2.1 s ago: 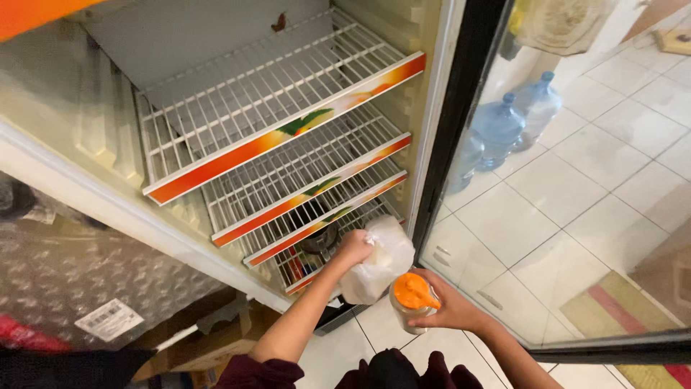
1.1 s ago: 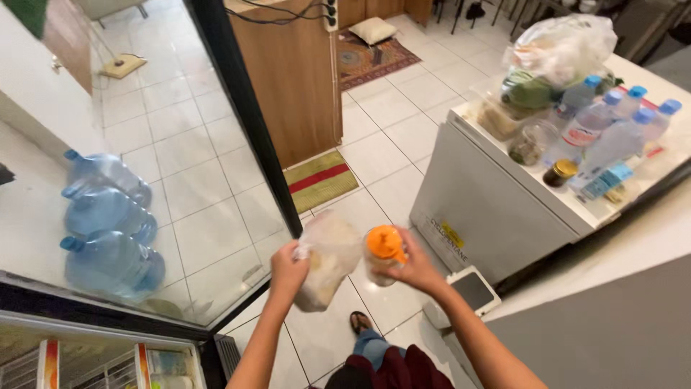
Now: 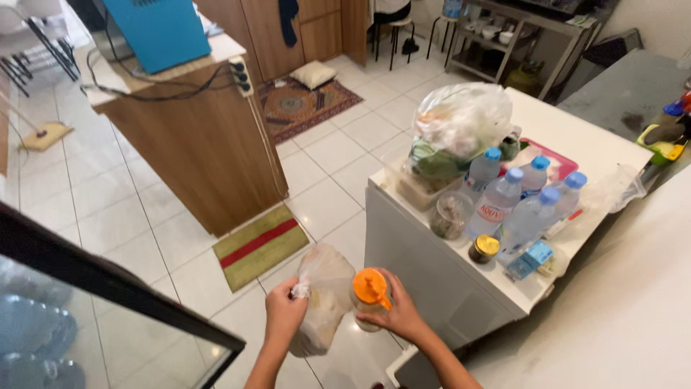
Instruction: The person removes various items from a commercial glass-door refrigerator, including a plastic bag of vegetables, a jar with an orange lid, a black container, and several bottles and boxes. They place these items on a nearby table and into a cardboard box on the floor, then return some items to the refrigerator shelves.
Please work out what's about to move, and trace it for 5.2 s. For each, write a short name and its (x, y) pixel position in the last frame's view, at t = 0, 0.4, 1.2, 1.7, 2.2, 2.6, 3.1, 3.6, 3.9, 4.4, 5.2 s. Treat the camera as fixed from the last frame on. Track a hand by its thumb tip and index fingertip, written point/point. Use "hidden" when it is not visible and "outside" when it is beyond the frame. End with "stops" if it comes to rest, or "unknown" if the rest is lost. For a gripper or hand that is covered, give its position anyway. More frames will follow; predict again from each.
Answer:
translucent plastic bag of food: (322, 298) (329, 292) outside outside outside outside outside outside outside outside outside
clear jar with orange lid: (369, 296) (373, 284) (236, 339) outside outside outside outside outside outside outside outside
left hand: (304, 286)/(301, 286) (311, 272)/(307, 268) outside outside outside outside outside outside outside outside outside
right hand: (362, 317)/(379, 271) (360, 303)/(384, 262) (244, 363)/(225, 318) outside outside outside outside outside outside outside outside

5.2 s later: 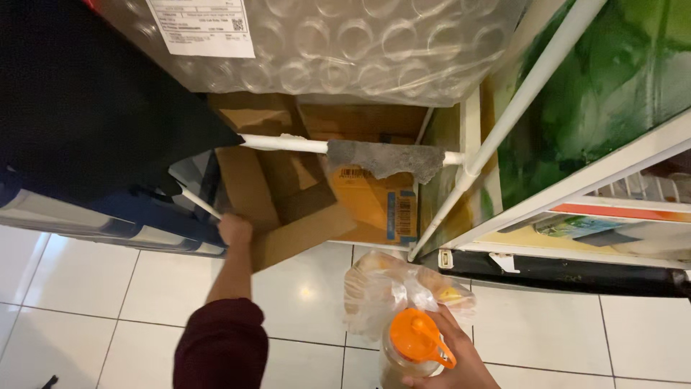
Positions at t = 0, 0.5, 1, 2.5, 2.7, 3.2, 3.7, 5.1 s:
translucent plastic bag of food: (397, 292) (400, 276) (395, 258) (389, 235) (389, 230) (383, 201) (381, 183) (379, 141)
clear jar with orange lid: (412, 346) (402, 325) (396, 301) (381, 276) (383, 275) (391, 249) (397, 218) (404, 195)
open brown cardboard box: (279, 194) (275, 191) (265, 201) (268, 177) stops
left hand: (241, 202)/(231, 202) (302, 265)/(302, 219) (256, 260)/(275, 238) (351, 250)/(371, 212) (356, 245)/(371, 220) (365, 223)/(377, 210) (362, 185)/(357, 182) (362, 167)/(338, 148)
right hand: (408, 379)/(412, 314) (394, 350)/(410, 297) (389, 321)/(407, 276) (377, 295)/(381, 242) (378, 297)/(378, 243) (390, 277)/(378, 218) (388, 249)/(405, 186) (390, 209)/(393, 204)

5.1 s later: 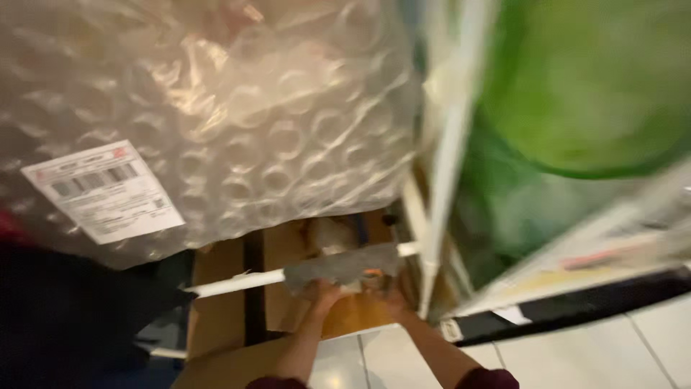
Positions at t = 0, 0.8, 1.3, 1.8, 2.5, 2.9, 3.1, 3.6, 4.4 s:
translucent plastic bag of food: (333, 238) (326, 274) stops
glass pitcher with black lid: (596, 150) (596, 150) (612, 117) (657, 143) outside outside outside (390, 382) (351, 314)
left hand: (324, 271)/(296, 261) outside (652, 158)/(671, 173) (655, 170)/(649, 209) outside/(682, 362) outside outside outside (343, 329)/(341, 345)
right hand: (366, 298)/(368, 290) outside outside outside outside outside outside (423, 384)/(412, 348) (370, 307)/(369, 293)

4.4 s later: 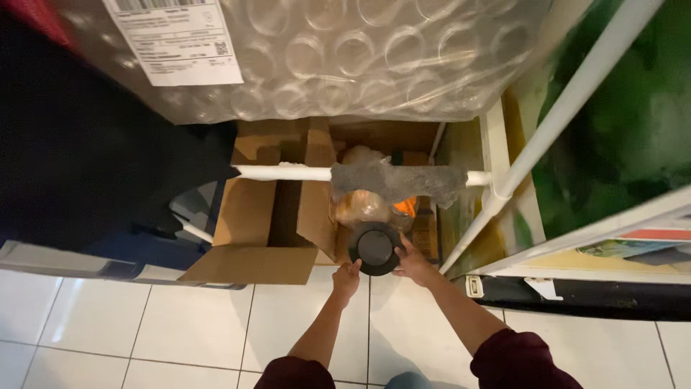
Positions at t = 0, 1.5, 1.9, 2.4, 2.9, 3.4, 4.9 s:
glass pitcher with black lid: (375, 247) (354, 223) stops
red and yellow food pouch: (661, 188) (661, 188) (661, 188) (645, 188) outside outside (398, 220)
dark bottle with blue cap: (645, 266) (645, 266) (670, 257) (653, 262) outside outside (417, 235)
left hand: (362, 258)/(355, 272) (561, 304)/(570, 265) (556, 224)/(543, 194) (552, 220)/(550, 204) (571, 283)/(581, 249) (502, 347)/(514, 324) (382, 247)/(384, 226)
right hand: (395, 247)/(397, 234) (618, 276)/(617, 257) (570, 242)/(606, 209) (568, 246)/(596, 211) (604, 311)/(631, 259) outside/(638, 321) (405, 247)/(423, 232)

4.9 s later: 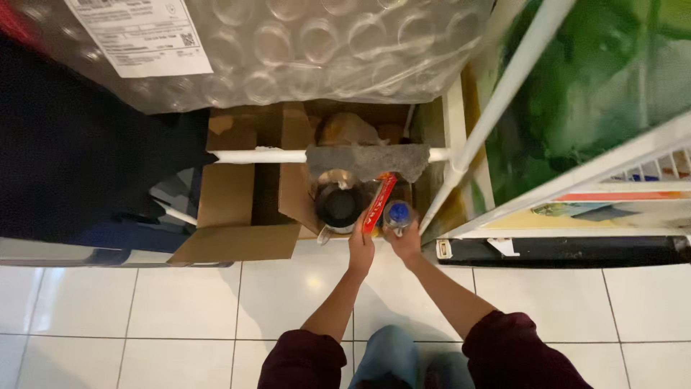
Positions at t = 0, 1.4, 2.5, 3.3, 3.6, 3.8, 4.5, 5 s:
cream-colored bottle with green cap: (552, 144) (552, 144) (552, 144) (541, 143) (553, 169) (578, 208) (472, 321) (369, 288)
white and blue milk carton: (608, 203) (608, 203) (608, 203) (621, 185) (642, 214) (647, 230) (541, 319) (411, 280)
left hand: (364, 231)/(366, 211) (374, 229)/(367, 215) (539, 205)/(519, 164) (560, 157)/(529, 119) (566, 189)/(532, 151) (587, 232)/(559, 184) (479, 343)/(449, 285) (379, 301)/(356, 262)
right hand: (386, 229)/(403, 214) (388, 225)/(397, 220) (613, 232)/(683, 218) (599, 202)/(682, 201) (621, 227)/outside (632, 250)/outside (545, 356)/(579, 301) (416, 308)/(427, 264)

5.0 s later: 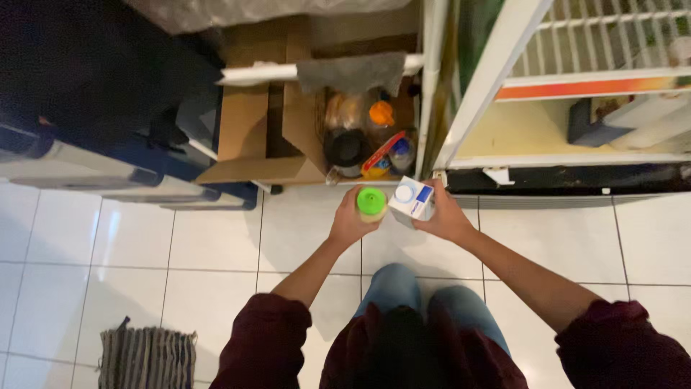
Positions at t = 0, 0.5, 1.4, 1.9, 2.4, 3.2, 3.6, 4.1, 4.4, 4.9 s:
white and blue milk carton: (410, 200) (397, 202) (392, 200) (394, 192) stops
square jug of dark liquid with white cap: (610, 119) (610, 119) (610, 119) (610, 119) (590, 118) (587, 139) (576, 159) (550, 176) (501, 204) (403, 226)
white squeeze bottle with lime lid: (664, 130) (664, 130) (664, 130) (664, 130) (664, 130) (680, 116) (653, 139) (622, 188) (559, 216) (439, 226)
left hand: (381, 219)/(361, 184) (370, 214)/(354, 186) (371, 207)/(362, 182) (426, 243)/(428, 228) (600, 154)/(600, 98) (634, 163)/(646, 112) (637, 186)/(632, 117) (590, 221)/(594, 144) (525, 252)/(520, 182) (408, 255)/(398, 203)
right hand: (413, 223)/(425, 185) (401, 219)/(406, 189) (400, 212)/(402, 187) (477, 199)/(479, 191) (669, 144)/outside (678, 127)/outside (661, 149)/outside (642, 226)/outside (571, 259)/(617, 208) (437, 253)/(446, 209)

